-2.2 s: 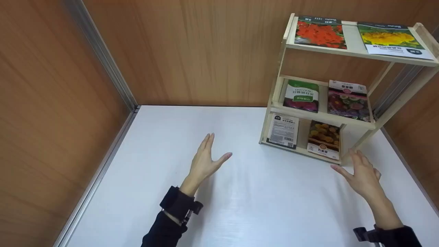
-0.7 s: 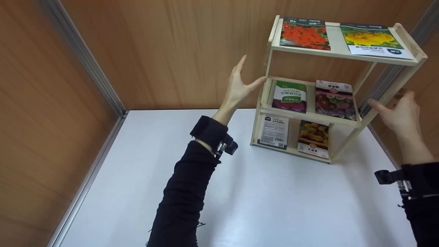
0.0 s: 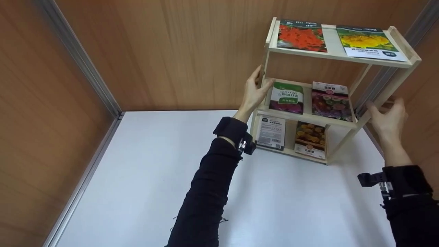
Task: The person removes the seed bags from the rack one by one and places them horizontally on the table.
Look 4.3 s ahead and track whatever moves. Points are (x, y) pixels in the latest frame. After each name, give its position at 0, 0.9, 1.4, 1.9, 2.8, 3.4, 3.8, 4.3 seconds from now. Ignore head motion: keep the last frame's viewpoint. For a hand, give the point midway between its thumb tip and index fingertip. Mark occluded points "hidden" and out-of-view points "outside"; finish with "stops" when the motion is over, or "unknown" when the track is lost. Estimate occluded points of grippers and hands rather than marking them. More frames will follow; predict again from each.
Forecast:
left hand: (264, 72) (259, 74) (260, 74) (259, 73) (258, 73) (255, 84) (268, 83) (294, 56)
right hand: (375, 99) (374, 101) (373, 100) (374, 101) (372, 101) (369, 114) (353, 110) (339, 73)

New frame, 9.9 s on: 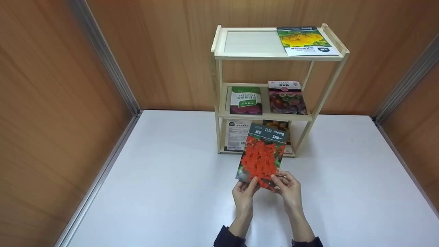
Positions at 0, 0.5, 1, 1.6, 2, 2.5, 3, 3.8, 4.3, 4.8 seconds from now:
red flower seed bag: (261, 156) (260, 159) (260, 167) (258, 177) (261, 166) (254, 160) (253, 162) (262, 180) (263, 185) (260, 179)
left hand: (251, 177) (250, 177) (244, 182) (240, 187) (240, 174) (251, 174) (249, 175) (247, 187) (246, 190) (238, 188)
right hand: (271, 176) (267, 177) (287, 164) (285, 172) (286, 171) (276, 173) (271, 179) (280, 182) (279, 189) (273, 188)

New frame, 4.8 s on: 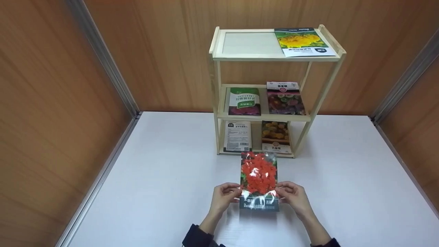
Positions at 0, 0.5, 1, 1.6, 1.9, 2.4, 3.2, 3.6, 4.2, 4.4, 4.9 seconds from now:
red flower seed bag: (259, 180) (244, 184) (219, 185) (193, 180) (187, 180) (181, 180) stops
left hand: (237, 189) (225, 193) (200, 193) (174, 190) (168, 188) (160, 188) (162, 182) (183, 178) (231, 182) (242, 179) (262, 159)
right hand: (273, 188) (257, 191) (231, 192) (205, 188) (199, 187) (192, 189) (195, 188) (217, 185) (254, 189) (265, 185) (290, 167)

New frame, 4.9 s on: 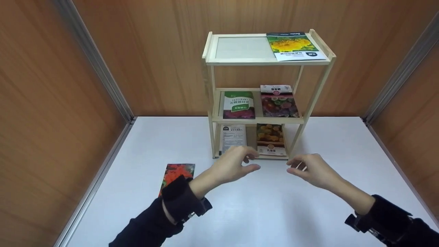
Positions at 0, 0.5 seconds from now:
left hand: (257, 162) (271, 117)
right hand: (284, 169) (302, 122)

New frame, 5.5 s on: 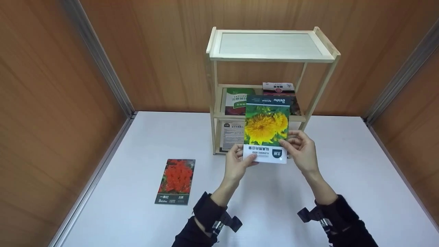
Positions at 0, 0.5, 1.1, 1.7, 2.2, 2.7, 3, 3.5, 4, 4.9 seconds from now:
yellow flower seed bag: (266, 129) (262, 150) (259, 167) (261, 166) (260, 168) (261, 180) (258, 185) (254, 173) (247, 171) (248, 177)
left hand: (250, 151) (247, 170) (245, 185) (252, 183) (250, 184) (244, 192) (240, 195) (235, 183) (246, 184) (240, 189)
right hand: (280, 138) (275, 157) (271, 175) (270, 176) (267, 177) (281, 173) (281, 181) (277, 178) (267, 180) (271, 178)

